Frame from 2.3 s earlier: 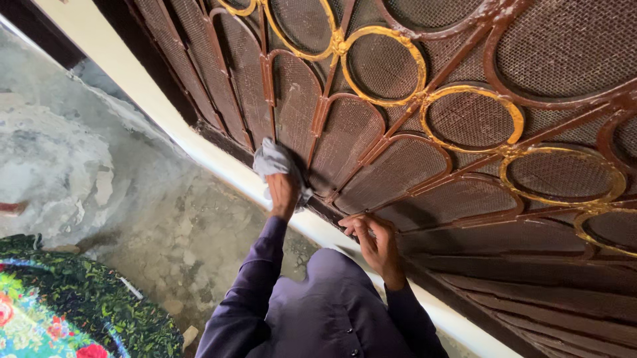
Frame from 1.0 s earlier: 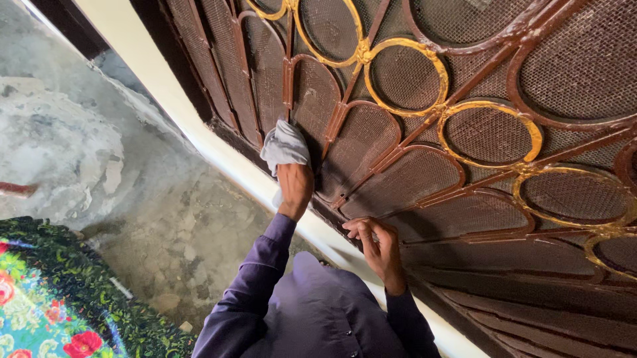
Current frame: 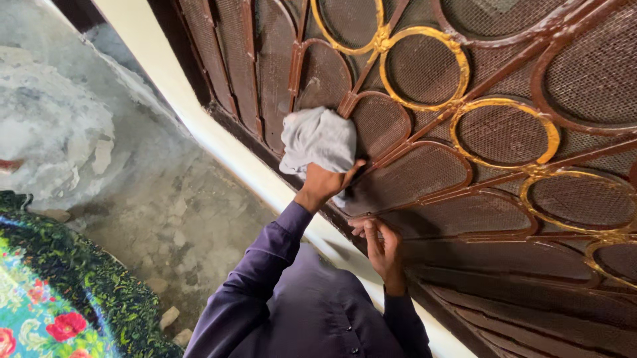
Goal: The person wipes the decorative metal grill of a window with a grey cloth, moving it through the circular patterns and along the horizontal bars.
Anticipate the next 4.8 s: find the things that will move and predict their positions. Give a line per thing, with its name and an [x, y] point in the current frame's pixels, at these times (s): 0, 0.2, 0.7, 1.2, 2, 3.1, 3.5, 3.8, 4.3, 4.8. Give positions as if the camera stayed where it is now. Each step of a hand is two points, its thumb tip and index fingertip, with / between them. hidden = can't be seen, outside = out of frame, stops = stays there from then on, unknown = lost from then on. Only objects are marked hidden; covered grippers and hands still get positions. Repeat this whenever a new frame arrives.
grey cloth: [317, 142] [312, 149] [316, 143] [314, 87] [299, 68] [248, 50] [281, 92] [299, 120] [319, 102] [271, 44]
left hand: [361, 164]/[348, 142] [348, 169]/[335, 145] [359, 169]/[343, 154] [375, 113]/[362, 112] [356, 82]/[342, 111] [312, 22]/[317, 26] [341, 111]/[343, 98] [342, 138]/[342, 130] [365, 131]/[377, 121] [323, 23]/[329, 53]

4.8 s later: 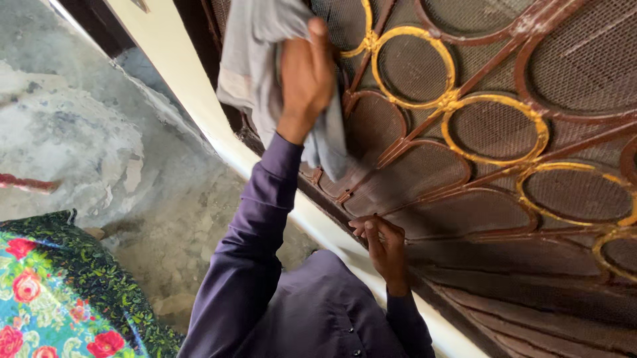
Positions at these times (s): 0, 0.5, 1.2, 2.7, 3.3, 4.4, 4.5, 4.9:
grey cloth: [264, 55] [294, 76] [269, 53] [269, 154] [264, 188] [250, 46] [252, 50] [255, 86]
left hand: [313, 33]/[322, 62] [353, 107]/[343, 105] [333, 70]/[319, 97] [291, 166]/[285, 183] [257, 181]/[259, 172] [295, 72]/[291, 58] [294, 81]/[290, 62] [288, 106]/[288, 100]
right hand: [367, 220]/[355, 223] [358, 211]/[348, 216] [335, 196]/[325, 201] [320, 206]/[316, 208] [305, 208]/[307, 207] [342, 213]/[332, 217] [339, 212]/[329, 216] [335, 211]/[326, 217]

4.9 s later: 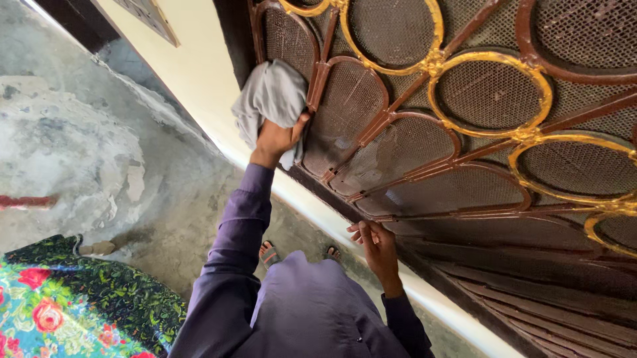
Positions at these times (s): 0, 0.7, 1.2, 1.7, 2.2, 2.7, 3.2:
grey cloth: [270, 99] [272, 148] [270, 162] [308, 187] [328, 171] [357, 159] [331, 166]
left hand: [306, 118]/[304, 110] [284, 158]/[285, 145] [294, 167]/[291, 167] [318, 189]/[309, 186] [339, 179]/[333, 169] [385, 179]/[388, 164] [354, 191]/[370, 181]
right hand: [362, 224]/[352, 230] [358, 225]/[348, 231] [361, 228]/[351, 232] [364, 228]/[353, 232] [367, 234]/[356, 235] [372, 234]/[361, 236] [374, 238]/[364, 240]

